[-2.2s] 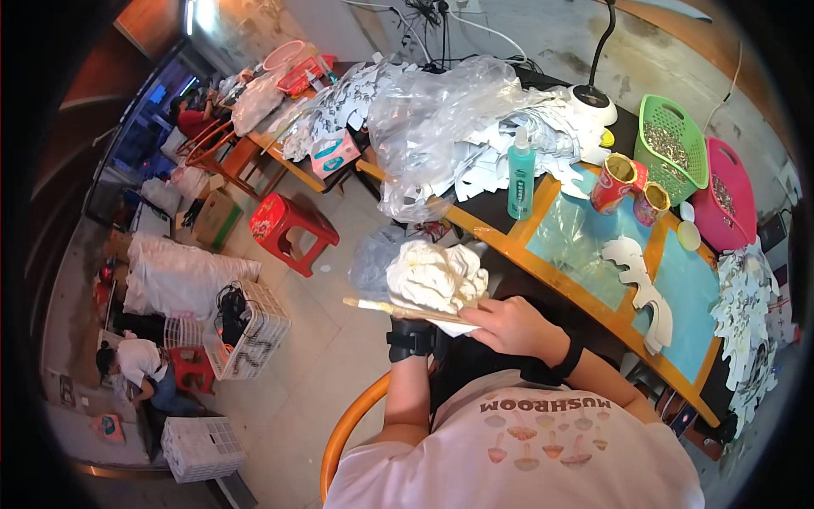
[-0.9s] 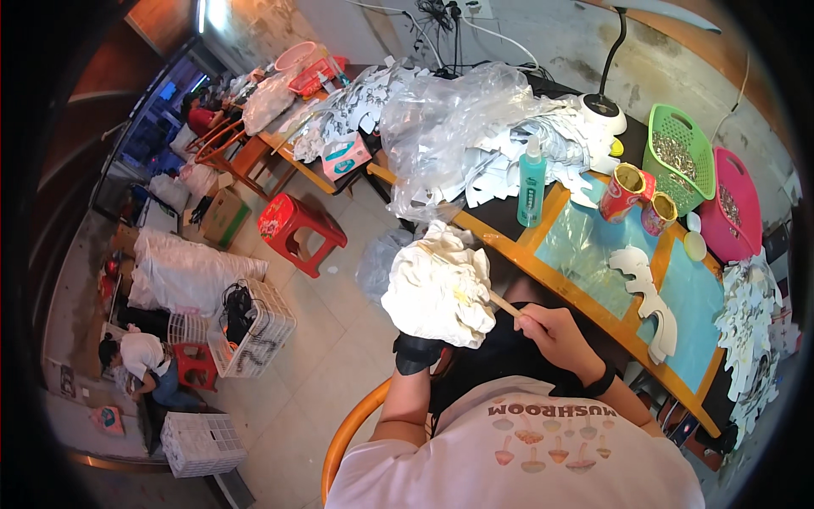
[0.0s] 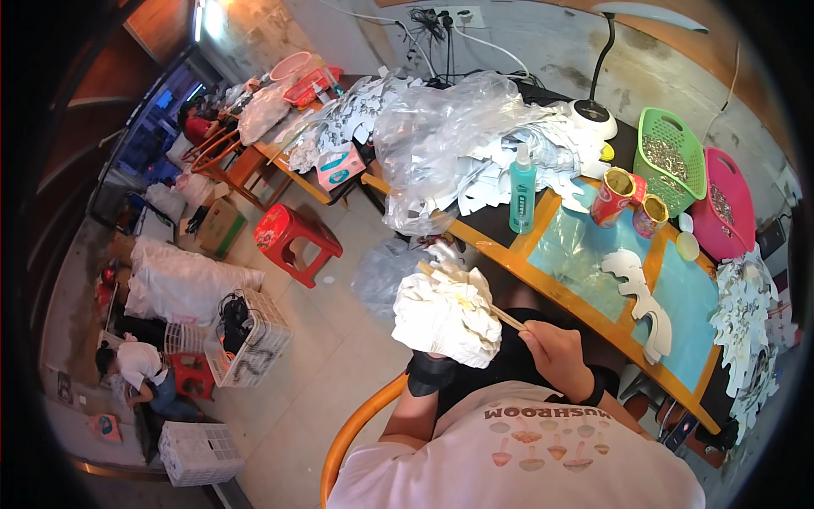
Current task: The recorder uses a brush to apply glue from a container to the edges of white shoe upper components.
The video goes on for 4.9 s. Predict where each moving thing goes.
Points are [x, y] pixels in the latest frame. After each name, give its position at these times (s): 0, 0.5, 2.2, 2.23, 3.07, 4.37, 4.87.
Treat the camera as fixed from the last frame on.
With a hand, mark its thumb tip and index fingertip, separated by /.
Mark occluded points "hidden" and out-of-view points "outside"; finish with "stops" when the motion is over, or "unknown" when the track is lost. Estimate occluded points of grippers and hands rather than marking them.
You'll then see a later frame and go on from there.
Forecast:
wooden-handled glue brush: [491, 308] [495, 308] [464, 266] [465, 266] [505, 289] [520, 255] [527, 291]
crumpled white cloth: [446, 312] [458, 318] [465, 306] [465, 305] [457, 275] [470, 308] [474, 281]
left hand: [429, 303]/[445, 283] [433, 305]/[460, 288] [470, 311]/[464, 284] [469, 310]/[465, 284] [437, 263]/[440, 238] [469, 295]/[469, 276] [449, 265]/[463, 244]
right hand: [524, 335]/[529, 329] [523, 336]/[523, 335] [520, 328]/[521, 339] [521, 327]/[521, 338] [533, 313]/[525, 312] [546, 302]/[540, 298] [539, 313]/[541, 304]

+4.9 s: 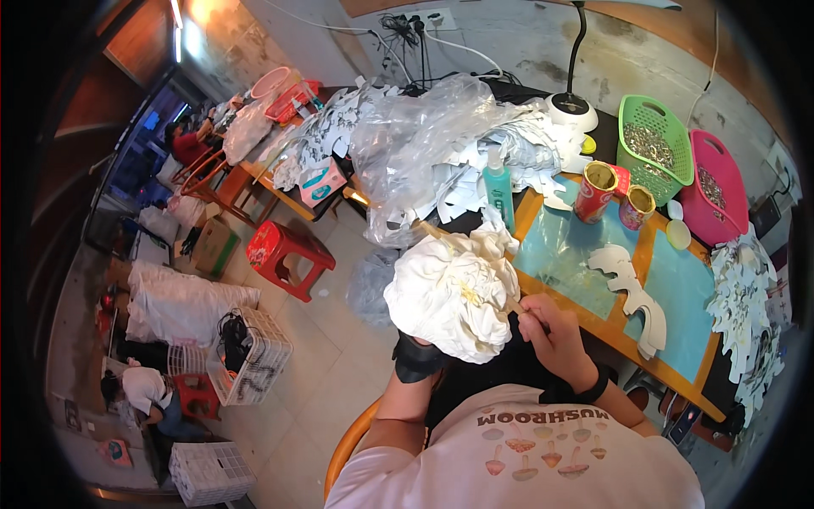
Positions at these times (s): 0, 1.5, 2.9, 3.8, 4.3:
wooden-handled glue brush: [506, 298] [496, 275] [507, 274] [500, 274] hidden
crumpled white cloth: [452, 293] [451, 285] [446, 276] [462, 286] [468, 286]
left hand: [424, 279]/[438, 256] [430, 279]/[442, 254] [441, 268]/[445, 241] [432, 273]/[442, 253] [463, 275]/[462, 254]
right hand: [521, 319]/[522, 310] [529, 308]/[522, 316] [535, 299]/[529, 289] [534, 314]/[519, 318] [538, 306]/[519, 319]

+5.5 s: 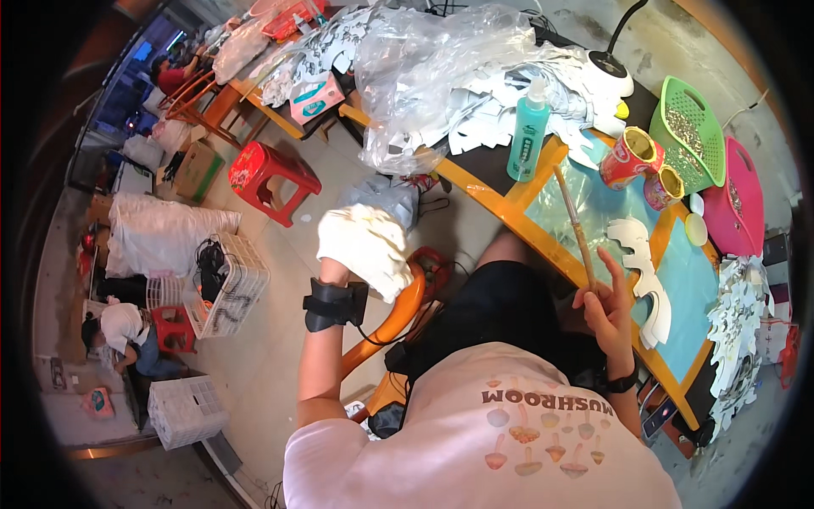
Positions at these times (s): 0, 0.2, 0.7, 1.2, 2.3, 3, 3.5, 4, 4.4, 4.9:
wooden-handled glue brush: [579, 235] [576, 231] [589, 270] [613, 302] [707, 333] [755, 241] [719, 240] [702, 247] [702, 241] [695, 242]
crumpled white cloth: [365, 246] [351, 215] [380, 277] hidden hidden hidden hidden hidden hidden hidden
large red glue can: [628, 157] [628, 157] [628, 157] [628, 157] [628, 157] [630, 167] [638, 196] [636, 206] stops
left hand: [358, 221]/[365, 219] [325, 205]/[330, 196] [383, 280]/[380, 277] [407, 274]/[405, 277] [481, 255]/[474, 239] [632, 188]/[626, 145] [638, 210]/[639, 164] [641, 222]/[641, 178] [636, 227]/[642, 185] [636, 219]/[641, 180]
right hand: [588, 296]/[599, 252] [585, 301]/[591, 264] [608, 327]/[610, 303] [629, 353]/[624, 343] [708, 351]/[707, 333] [766, 244]/[763, 239] [707, 225]/[712, 227] [693, 231]/[702, 246] [692, 229]/[701, 241] [684, 230]/[692, 239]

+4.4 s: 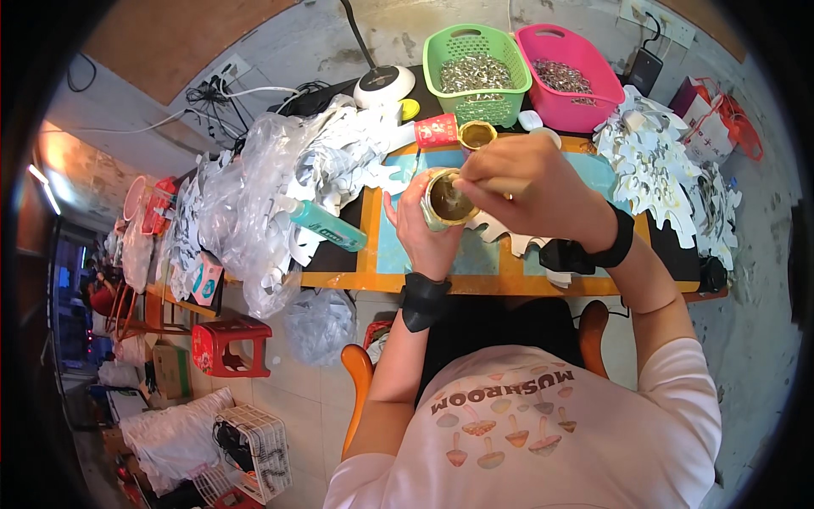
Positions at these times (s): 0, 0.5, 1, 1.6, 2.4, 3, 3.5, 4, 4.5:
wooden-handled glue brush: [486, 190] [484, 195] [477, 192] [477, 194] [501, 177] [543, 141] [536, 127] [546, 125] [550, 143]
large red glue can: [449, 200] [445, 197] [442, 197] [439, 196] [443, 197] [446, 173] [442, 162] stops
white shoe upper piece: [516, 241] [516, 241] [516, 241] [516, 241] [516, 241] [516, 241] [516, 241] [516, 241] [520, 196]
stack of white shoe upper pieces: [520, 244] [520, 244] [520, 244] [520, 244] [520, 244] [520, 244] [520, 244] [520, 244] [529, 207]
left hand: [467, 207]/[431, 178] [461, 202]/[427, 175] [459, 201]/[426, 174] [455, 201]/[419, 174] [459, 204]/[421, 176] [465, 191]/[424, 161] [464, 181]/[423, 150] [470, 209]/[446, 189] [473, 210]/[457, 209]
right hand: [462, 193]/[487, 190] [462, 199]/[478, 196] [458, 197]/[472, 196] [452, 191]/[471, 195] [470, 180]/[487, 184] [563, 121]/[551, 126] [584, 113]/[574, 119] [589, 123]/[574, 119] [598, 141]/[585, 118]

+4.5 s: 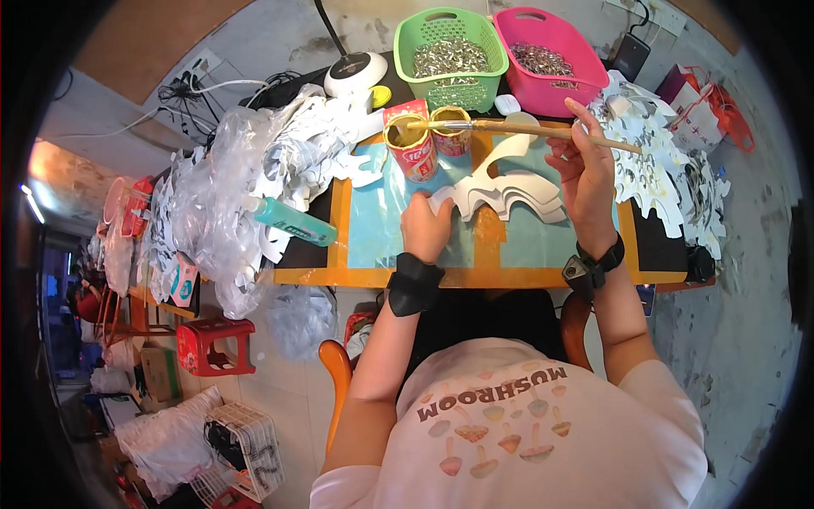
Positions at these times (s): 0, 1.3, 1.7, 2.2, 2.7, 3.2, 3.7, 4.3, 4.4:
wooden-handled glue brush: [528, 129] [525, 243] [514, 235] [520, 235] [498, 243] [515, 239] [509, 227] [547, 220] [547, 220]
white shoe upper piece: [496, 185] [444, 233] [441, 234] [436, 238] [440, 243] stops
stack of white shoe upper pieces: [506, 196] [488, 191] stops
left hand: [447, 199]/[431, 198] [422, 276]/[412, 271] [419, 285]/[413, 273] [400, 282]/[401, 265] [418, 287]/[414, 271] [418, 286]/[415, 271] [417, 285]/[415, 271] [462, 289]/[456, 266] [477, 290]/[472, 265]
right hand: [580, 127]/[567, 103] [561, 228]/[558, 226] [552, 222]/[551, 225] [566, 220]/[563, 226] [523, 231]/[522, 232] [540, 229]/[537, 229] [539, 205]/[531, 212] [575, 203]/[567, 211] [573, 202]/[566, 211]

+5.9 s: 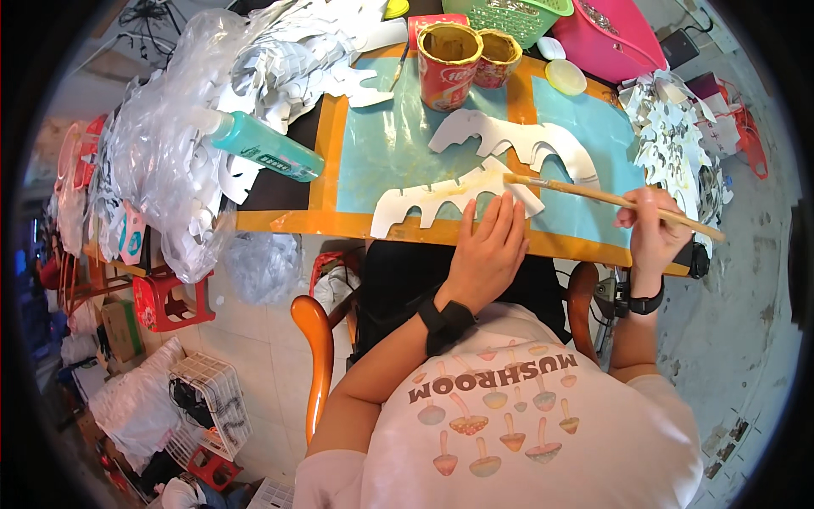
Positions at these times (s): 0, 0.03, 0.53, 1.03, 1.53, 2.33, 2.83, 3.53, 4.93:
wooden-handled glue brush: [610, 199] [613, 192] [501, 5] [595, 47] [619, 15] [506, 199] [506, 209] [504, 210] [515, 212]
left hand: [521, 243]/[520, 204] [521, 243]/[520, 205] [521, 241]/[518, 211] [521, 240]/[517, 212] [520, 242]/[517, 212] [402, 241]/[394, 225] [413, 244]/[406, 221] stops
right hand: [642, 193]/[631, 195] [653, 188]/[640, 189] [473, 6]/[483, 7] [643, 28]/[632, 39] [676, 58]/[663, 54] [538, 193]/[535, 190] [542, 206]/[538, 202] [533, 206]/[529, 204] [546, 203]/[540, 204]

